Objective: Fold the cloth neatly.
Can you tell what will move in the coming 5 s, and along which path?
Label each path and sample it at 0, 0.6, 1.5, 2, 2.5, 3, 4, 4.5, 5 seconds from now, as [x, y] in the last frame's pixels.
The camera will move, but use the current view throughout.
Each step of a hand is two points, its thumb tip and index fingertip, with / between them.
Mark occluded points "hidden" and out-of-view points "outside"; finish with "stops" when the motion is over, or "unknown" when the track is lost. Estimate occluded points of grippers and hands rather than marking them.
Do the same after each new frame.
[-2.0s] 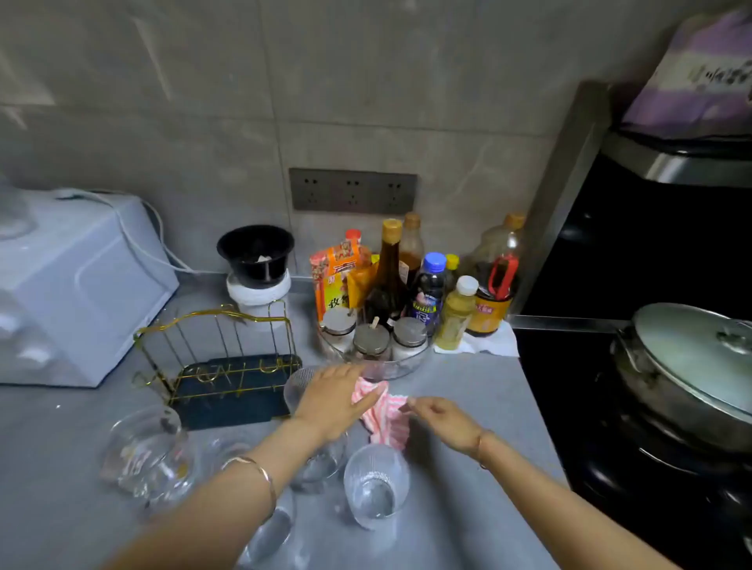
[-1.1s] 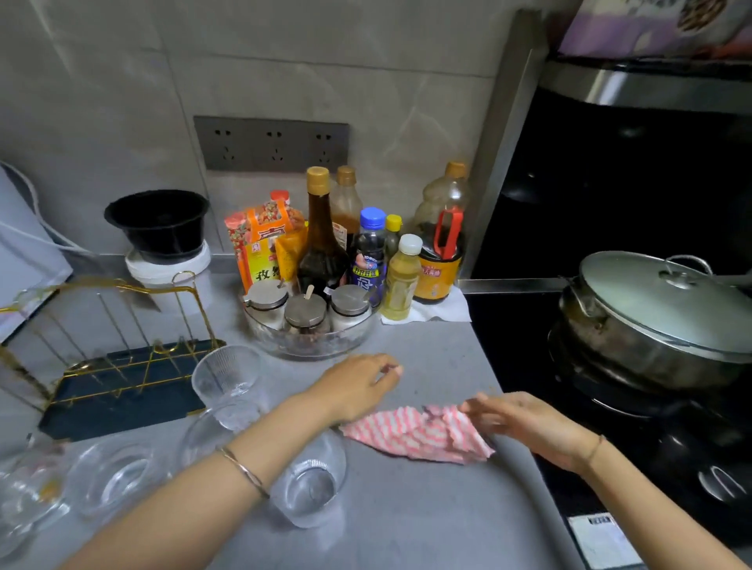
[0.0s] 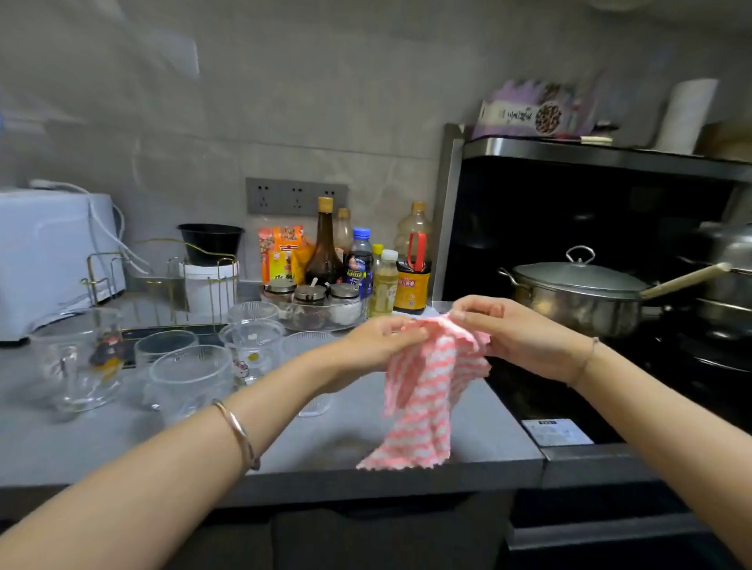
pink and white striped cloth: [423, 388] [410, 408] [441, 340] [443, 409] [430, 406] [437, 414] [433, 350] [426, 401] [419, 408]
left hand: [432, 329]/[438, 337] [437, 332]/[431, 345] [421, 314]/[421, 315] [408, 383]/[411, 383] [407, 404]/[410, 401] [403, 407]/[409, 424] [418, 299]/[421, 302] [411, 384]/[418, 387] [399, 376]/[400, 379]
right hand: [451, 316]/[444, 326] [428, 349]/[435, 345] [488, 335]/[477, 330] [483, 394]/[479, 392] [456, 411]/[452, 411] [397, 482]/[394, 449] [459, 297]/[448, 300] [453, 381]/[451, 393] [440, 378]/[436, 388]

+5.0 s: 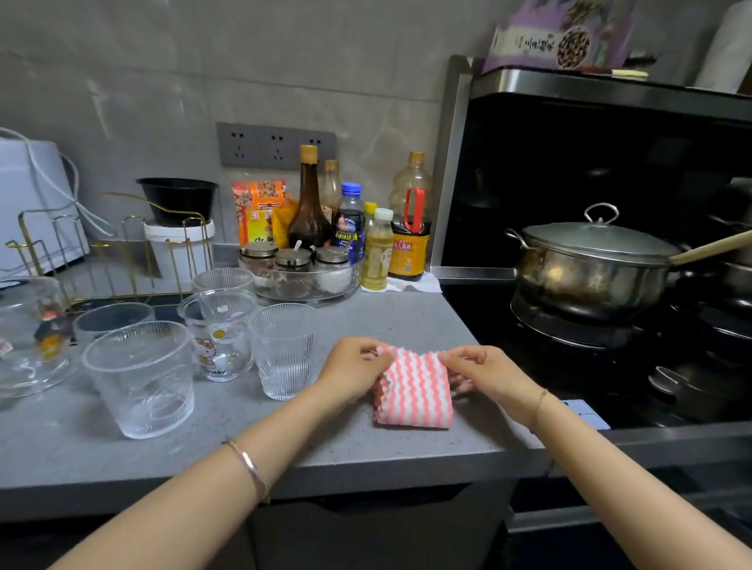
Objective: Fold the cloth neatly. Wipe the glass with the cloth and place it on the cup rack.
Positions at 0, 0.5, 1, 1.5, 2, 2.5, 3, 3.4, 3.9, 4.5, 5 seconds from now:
pink and white striped cloth: [414, 389] [416, 397] [409, 386] [372, 363] [361, 341] [346, 343] [346, 258] [288, 303] [306, 248] [285, 262] [273, 327]
clear ribbed glass tumbler: [283, 350] [283, 350] [283, 350] [283, 350] [283, 350] [288, 354] [303, 322] [271, 299] [296, 309] [279, 306] [281, 279]
left hand: [391, 353]/[393, 356] [406, 392]/[409, 384] [392, 370]/[386, 380] [358, 320]/[357, 328] [293, 363]/[245, 345] [319, 349]/[281, 337] [278, 275]/[317, 293] [234, 248]/[297, 271] [270, 259]/[319, 263] [255, 255]/[313, 256] [249, 247]/[335, 275]
right hand: [438, 356]/[433, 367] [428, 389]/[425, 389] [426, 388]/[422, 399] [378, 352]/[356, 360] [369, 325]/[354, 324] [351, 320]/[334, 329] [352, 250]/[318, 231] [300, 319]/[290, 276] [309, 263]/[309, 209] [281, 271]/[257, 221] [264, 341]/[248, 282]

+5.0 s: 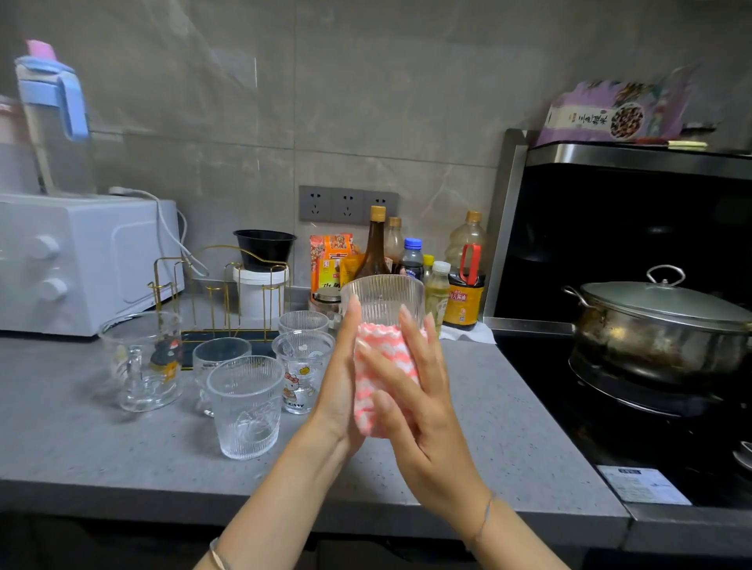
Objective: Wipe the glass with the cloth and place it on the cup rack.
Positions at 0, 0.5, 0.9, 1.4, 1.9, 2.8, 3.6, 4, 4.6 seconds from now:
pink and white striped cloth: [381, 370] [393, 329] [390, 334] [375, 382] [400, 321] [389, 360] [381, 384] [418, 305] [391, 356]
clear ribbed glass tumbler: [383, 330] [378, 357] [377, 357] [380, 336] [386, 380] [383, 347] [383, 332] [392, 360] [380, 342]
left hand: [356, 302]/[425, 329] [361, 312]/[409, 318] [358, 313]/[413, 323] [356, 305]/[424, 336] [374, 315]/[415, 320] [372, 318]/[421, 331] [354, 306]/[419, 328] [373, 322]/[414, 327] [360, 309]/[414, 325]
right hand: [374, 382]/[362, 332] [388, 347]/[380, 295] [384, 346]/[373, 295] [373, 394]/[362, 335] [400, 334]/[394, 280] [395, 371]/[383, 318] [383, 400]/[381, 336] [425, 315]/[423, 260] [400, 366]/[390, 312]

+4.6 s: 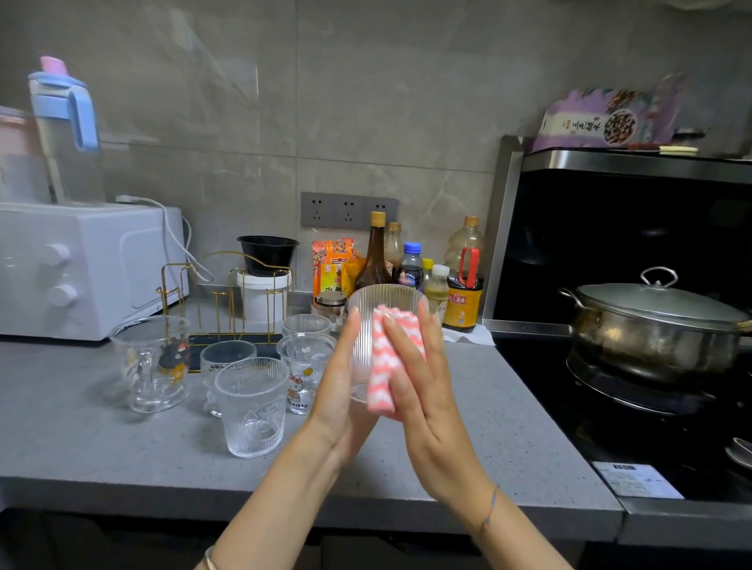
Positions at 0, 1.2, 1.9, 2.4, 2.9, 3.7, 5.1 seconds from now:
pink and white striped cloth: [391, 355] [389, 365] [392, 377] [411, 334] [409, 331] [408, 325] [388, 383]
clear ribbed glass tumbler: [381, 342] [392, 343] [384, 338] [387, 354] [387, 348] [388, 359] [381, 344]
right hand: [399, 364]/[390, 313] [380, 393]/[374, 338] [383, 403]/[381, 343] [409, 356]/[409, 301] [407, 350]/[406, 295] [408, 341]/[403, 293] [381, 411]/[386, 347]

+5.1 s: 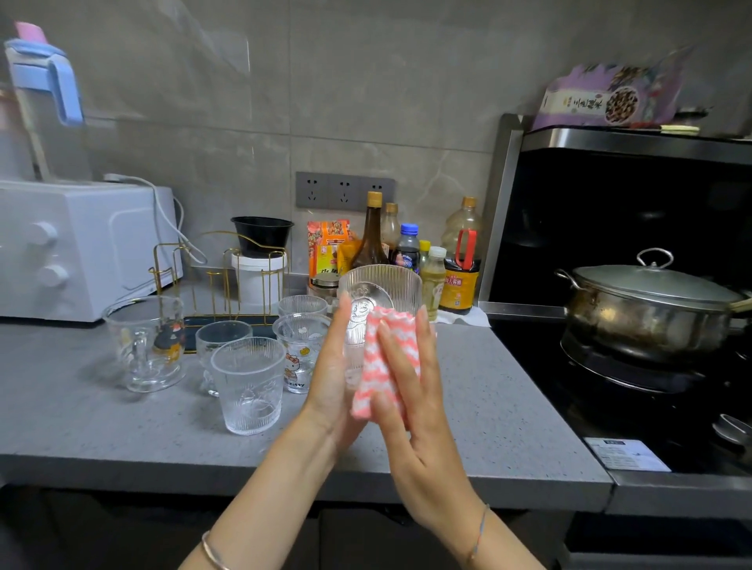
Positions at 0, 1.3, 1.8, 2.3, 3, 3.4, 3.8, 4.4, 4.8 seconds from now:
pink and white striped cloth: [385, 358] [407, 328] [399, 349] [412, 368] [408, 362] [401, 362] [403, 372] [407, 367] [414, 365]
clear ribbed glass tumbler: [378, 322] [400, 364] [392, 367] [404, 376] [402, 365] [398, 366] [398, 377] [403, 369] [411, 370]
left hand: [349, 294]/[409, 317] [385, 330]/[417, 350] [384, 322]/[405, 352] [371, 326]/[413, 365] [379, 334]/[382, 335] [354, 335]/[389, 368] [373, 356]/[379, 344] [363, 331]/[385, 361] [377, 332]/[387, 335]
right hand: [379, 386]/[383, 322] [429, 284]/[402, 312] [403, 377]/[392, 361] [408, 407]/[396, 374] [401, 374]/[383, 357] [384, 397]/[382, 367] [388, 388]/[368, 363] [387, 405]/[381, 372] [404, 365]/[384, 367]

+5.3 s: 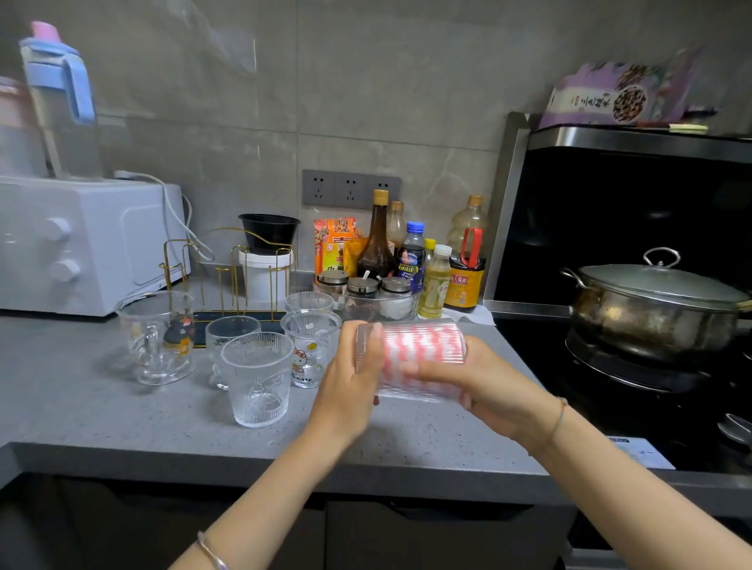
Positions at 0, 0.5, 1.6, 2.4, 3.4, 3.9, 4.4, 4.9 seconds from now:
left hand: [383, 322]/[386, 331] [371, 315]/[390, 326] [364, 313]/[397, 346] [372, 308]/[379, 301] [360, 307]/[395, 340] [395, 336]/[392, 315] [371, 311]/[384, 333] [378, 308]/[397, 317]
right hand: [399, 375]/[388, 350] [401, 364]/[393, 353] [388, 370]/[393, 349] [395, 356]/[390, 334] [388, 369]/[389, 344] [408, 344]/[389, 339] [396, 381]/[392, 347] [399, 362]/[388, 338]

